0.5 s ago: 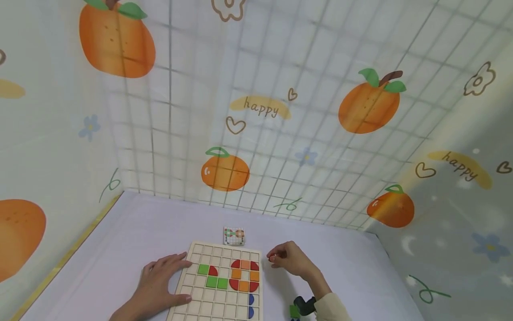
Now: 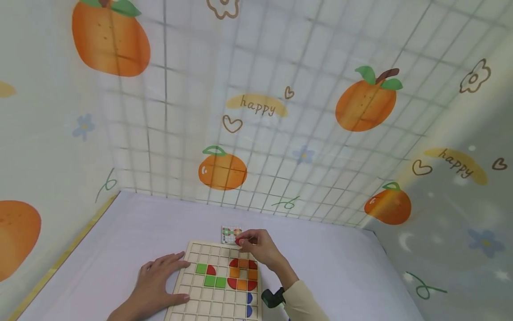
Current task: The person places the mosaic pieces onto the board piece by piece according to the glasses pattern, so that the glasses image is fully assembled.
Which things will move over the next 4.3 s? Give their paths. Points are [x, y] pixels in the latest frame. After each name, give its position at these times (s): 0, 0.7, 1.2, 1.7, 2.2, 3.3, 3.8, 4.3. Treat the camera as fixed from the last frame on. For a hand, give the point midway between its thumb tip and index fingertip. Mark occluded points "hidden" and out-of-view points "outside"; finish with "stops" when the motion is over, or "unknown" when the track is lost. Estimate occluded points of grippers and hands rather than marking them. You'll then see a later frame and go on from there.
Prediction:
red quarter-circle tile: [239, 241] [197, 264] [191, 268] stops
right hand: [237, 241] [196, 259] [189, 267] [190, 269] [188, 269] [199, 269] [199, 270] [215, 269]

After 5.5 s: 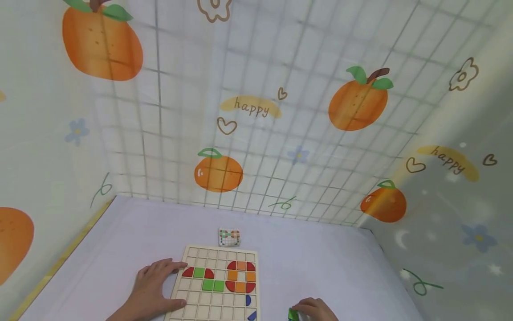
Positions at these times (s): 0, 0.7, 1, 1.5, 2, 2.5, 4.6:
green square tile: [293, 315] [250, 287] [216, 285] [186, 288] [183, 284] stops
left hand: [187, 282] [176, 275] stops
right hand: [290, 319] [248, 290] [210, 287] [185, 290] [185, 286] [186, 282] [302, 317]

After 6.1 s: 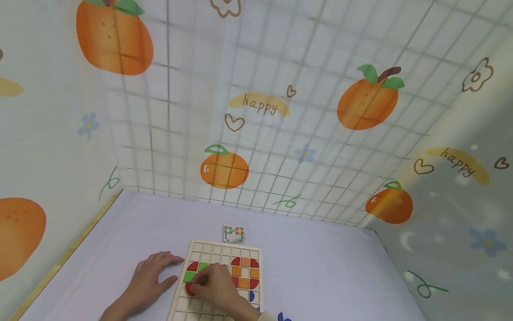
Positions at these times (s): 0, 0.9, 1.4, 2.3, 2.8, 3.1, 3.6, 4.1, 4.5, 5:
green square tile: hidden hidden hidden hidden hidden hidden [277, 295] [218, 280] [202, 289] [198, 290]
right hand: [190, 285] [183, 288] [200, 291] [295, 320] unknown

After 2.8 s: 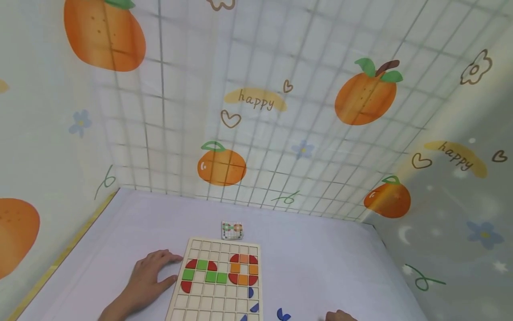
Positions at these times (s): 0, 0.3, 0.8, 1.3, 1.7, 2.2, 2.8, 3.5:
green square tile: hidden hidden [276, 291] [216, 278] [200, 287] stops

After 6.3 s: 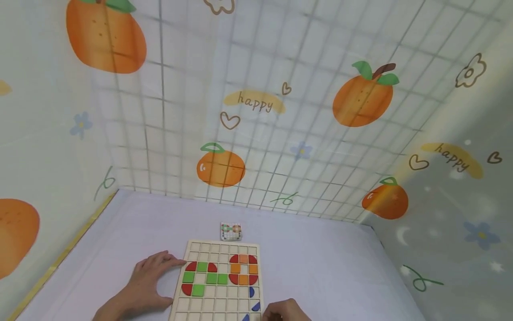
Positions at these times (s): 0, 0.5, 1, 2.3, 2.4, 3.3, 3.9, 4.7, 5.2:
red quarter-circle tile: hidden [229, 300] [209, 296] [209, 289] stops
right hand: outside [224, 299] [208, 291] [207, 289] [209, 288] [272, 307] [271, 319] unknown

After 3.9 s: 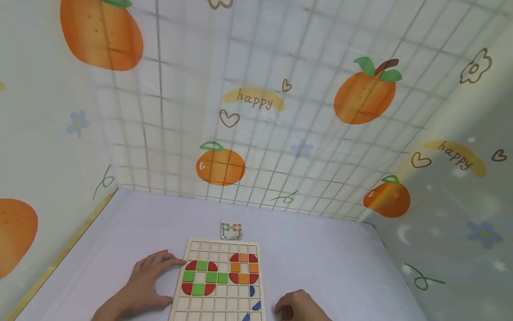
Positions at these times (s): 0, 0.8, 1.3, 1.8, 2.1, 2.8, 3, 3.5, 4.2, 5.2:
blue semicircle tile: hidden hidden hidden [292, 316] [248, 300] [188, 297] [188, 301] stops

